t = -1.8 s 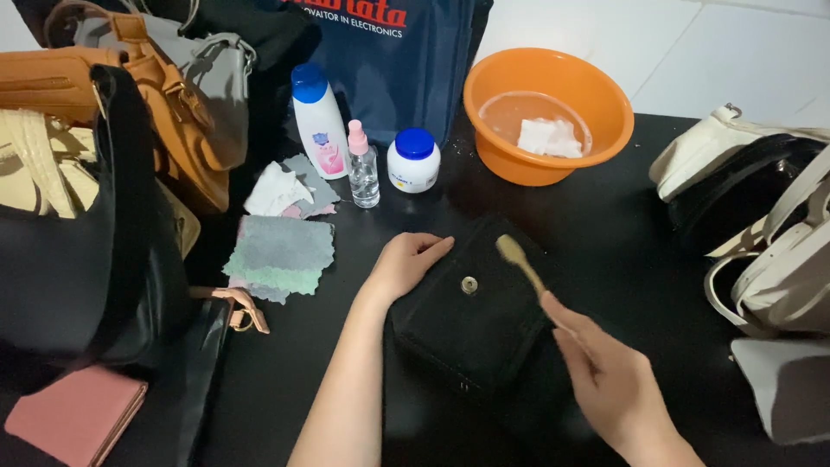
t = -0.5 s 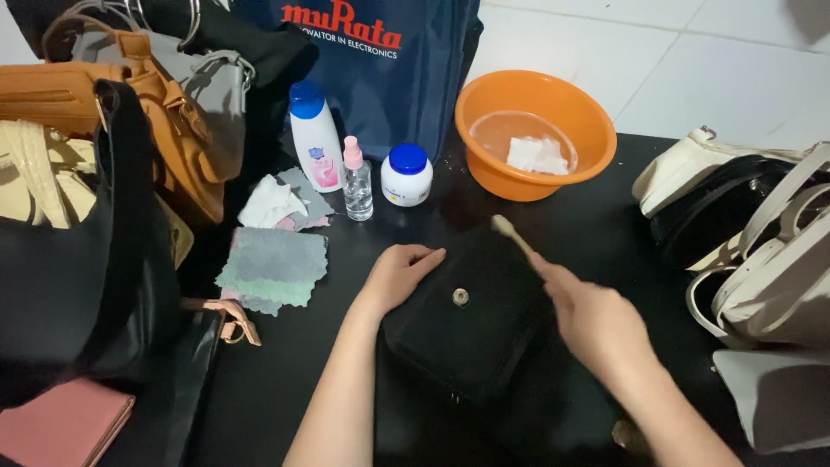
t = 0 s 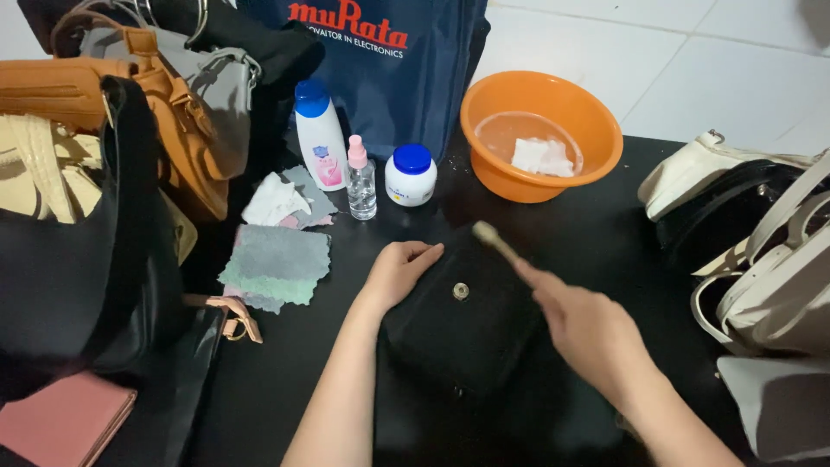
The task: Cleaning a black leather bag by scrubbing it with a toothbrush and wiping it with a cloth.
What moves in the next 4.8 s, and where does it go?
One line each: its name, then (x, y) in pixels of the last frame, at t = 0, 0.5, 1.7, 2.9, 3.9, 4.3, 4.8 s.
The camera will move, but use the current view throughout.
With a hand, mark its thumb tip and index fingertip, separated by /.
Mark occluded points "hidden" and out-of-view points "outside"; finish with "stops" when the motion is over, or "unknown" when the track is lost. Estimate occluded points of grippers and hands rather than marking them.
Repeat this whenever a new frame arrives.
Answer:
toothbrush: (517, 263) (485, 306) (539, 364) (482, 390) (550, 381) (544, 370) (537, 323)
right hand: (537, 305)/(510, 271) (513, 339)/(481, 304) (571, 419)/(543, 376) (524, 437)/(492, 395) (583, 426)/(552, 389) (572, 416)/(543, 376) (563, 369)/(541, 330)

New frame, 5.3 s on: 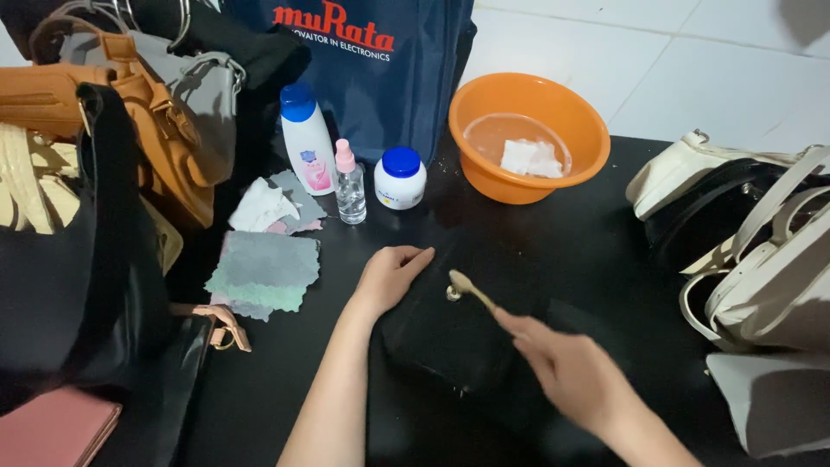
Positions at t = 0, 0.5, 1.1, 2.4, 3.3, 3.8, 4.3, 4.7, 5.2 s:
toothbrush: (494, 309) (479, 278) (468, 311) (467, 354) (491, 376) (500, 388) (536, 362) (511, 410) (544, 295)
right hand: (533, 341)/(507, 305) (512, 297)/(496, 281) (500, 353)/(474, 319) (504, 399)/(475, 365) (533, 423)/(504, 371) (549, 435)/(517, 389) (563, 425)/(541, 386) (550, 450)/(524, 405) (558, 350)/(543, 314)

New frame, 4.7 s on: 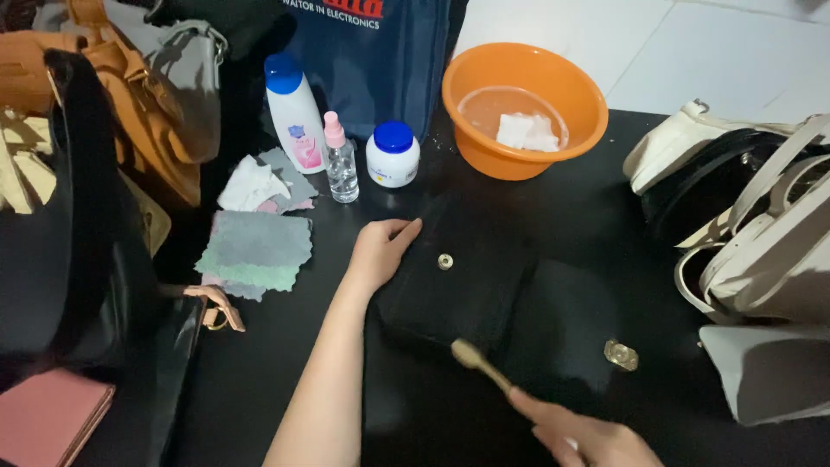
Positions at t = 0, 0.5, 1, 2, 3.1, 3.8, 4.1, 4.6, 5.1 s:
toothbrush: (507, 387) (541, 273) (498, 301) (545, 303) (486, 280) (502, 226) (484, 230) (483, 264) (508, 286)
right hand: (546, 425)/(520, 381) (554, 327)/(540, 292) (527, 336)/(507, 299) (562, 357)/(543, 323) (514, 311)/(496, 277) (519, 257)/(504, 239) (501, 259)/(484, 242) (509, 306)/(478, 276) (532, 332)/(511, 295)

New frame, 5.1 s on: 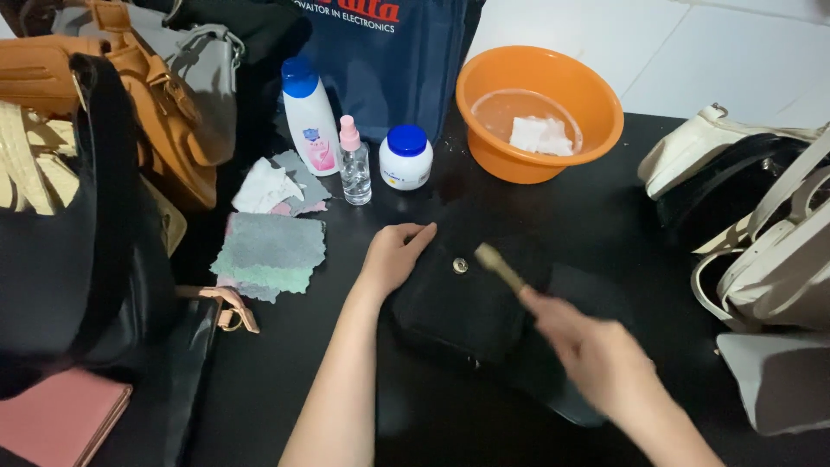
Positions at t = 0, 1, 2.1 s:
toothbrush: (520, 287) (517, 312) (546, 272)
right hand: (544, 333)/(523, 295) (531, 376)/(508, 334) (562, 323)/(543, 289)

